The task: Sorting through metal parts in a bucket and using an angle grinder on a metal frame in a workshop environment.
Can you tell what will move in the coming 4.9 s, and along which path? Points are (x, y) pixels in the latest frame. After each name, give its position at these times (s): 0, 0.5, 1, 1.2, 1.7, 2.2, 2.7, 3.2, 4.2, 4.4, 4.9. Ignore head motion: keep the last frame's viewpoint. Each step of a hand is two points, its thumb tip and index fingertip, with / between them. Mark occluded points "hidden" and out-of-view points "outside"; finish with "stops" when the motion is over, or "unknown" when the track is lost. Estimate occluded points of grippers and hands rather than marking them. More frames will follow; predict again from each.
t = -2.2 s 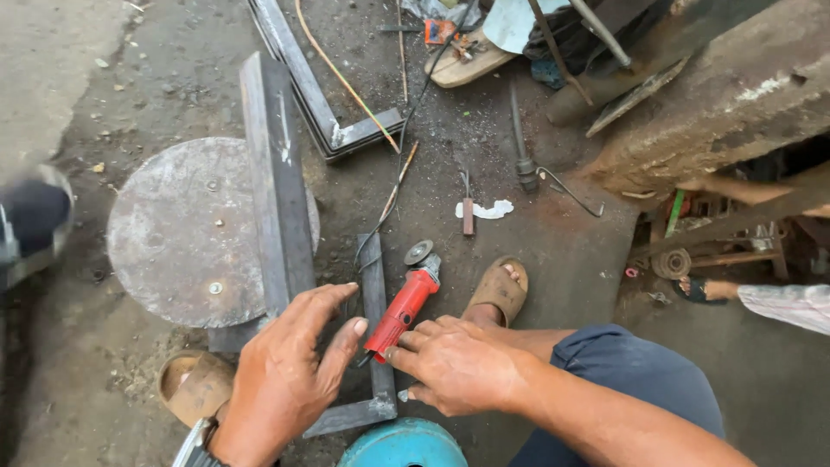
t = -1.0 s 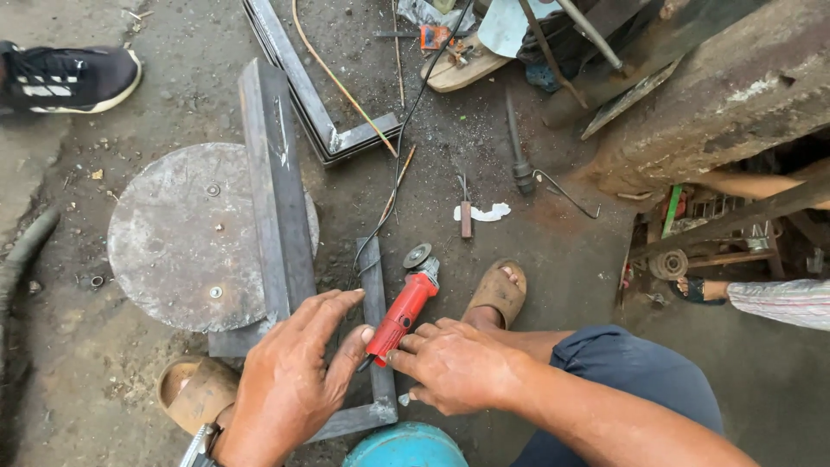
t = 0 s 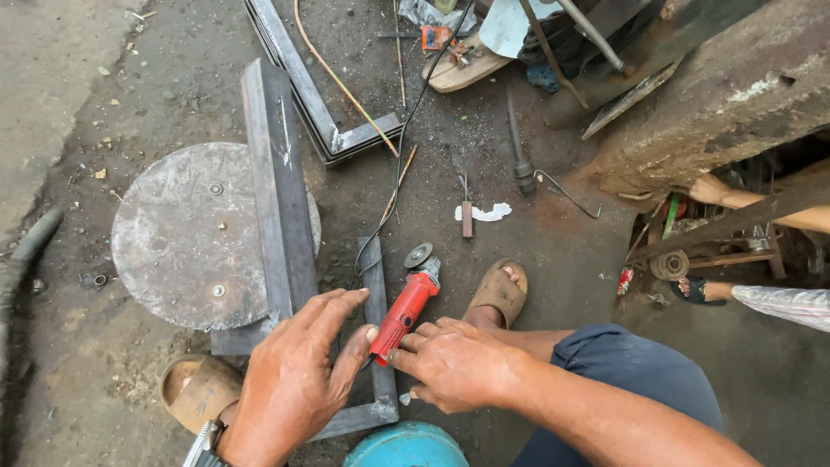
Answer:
left hand: (368, 332)/(364, 296) (368, 334)/(362, 297) (369, 337)/(364, 300) (372, 339)/(367, 299) (376, 345)/(370, 305) (380, 347)/(372, 306) (382, 353)/(376, 312) (385, 357)/(377, 315) (386, 372)/(378, 325) (387, 373)/(378, 325) (387, 392)/(379, 332)

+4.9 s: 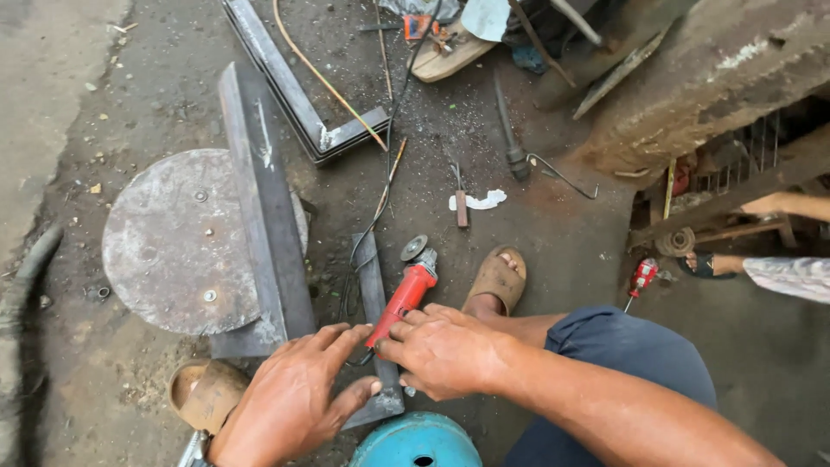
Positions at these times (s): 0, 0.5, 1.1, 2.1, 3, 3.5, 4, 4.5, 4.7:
left hand: (377, 385)/(367, 327) (392, 386)/(385, 328) (396, 378)/(391, 328) (398, 380)/(394, 330) (401, 384)/(400, 328) (396, 381)/(392, 333) (402, 379)/(392, 334) (401, 381)/(395, 325) (403, 383)/(397, 324)
right hand: (404, 384)/(384, 347) (403, 387)/(398, 351) (412, 387)/(398, 353) (411, 384)/(383, 345) (407, 381)/(387, 345) (415, 377)/(405, 344) (418, 369)/(418, 345) stops

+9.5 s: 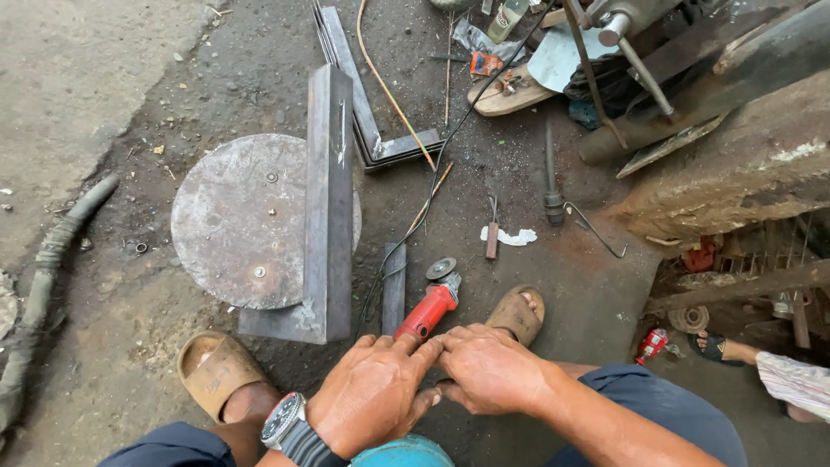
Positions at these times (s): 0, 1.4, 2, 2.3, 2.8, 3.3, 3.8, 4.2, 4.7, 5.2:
left hand: (442, 396)/(440, 336) (438, 399)/(440, 337) (437, 400)/(441, 337) (432, 397)/(437, 337) (425, 399)/(428, 327) (401, 391)/(408, 314) (413, 372)/(407, 310) (424, 380)/(424, 316) (406, 359)/(414, 318) (419, 384)/(416, 318)
right hand: (439, 394)/(437, 361) (437, 395)/(436, 362) (441, 394)/(437, 361) (436, 391)/(424, 352) (449, 387)/(450, 352) (419, 392)/(436, 375) (421, 363)/(426, 343) (417, 374)/(432, 356) (412, 375)/(424, 354) (413, 377)/(423, 355)

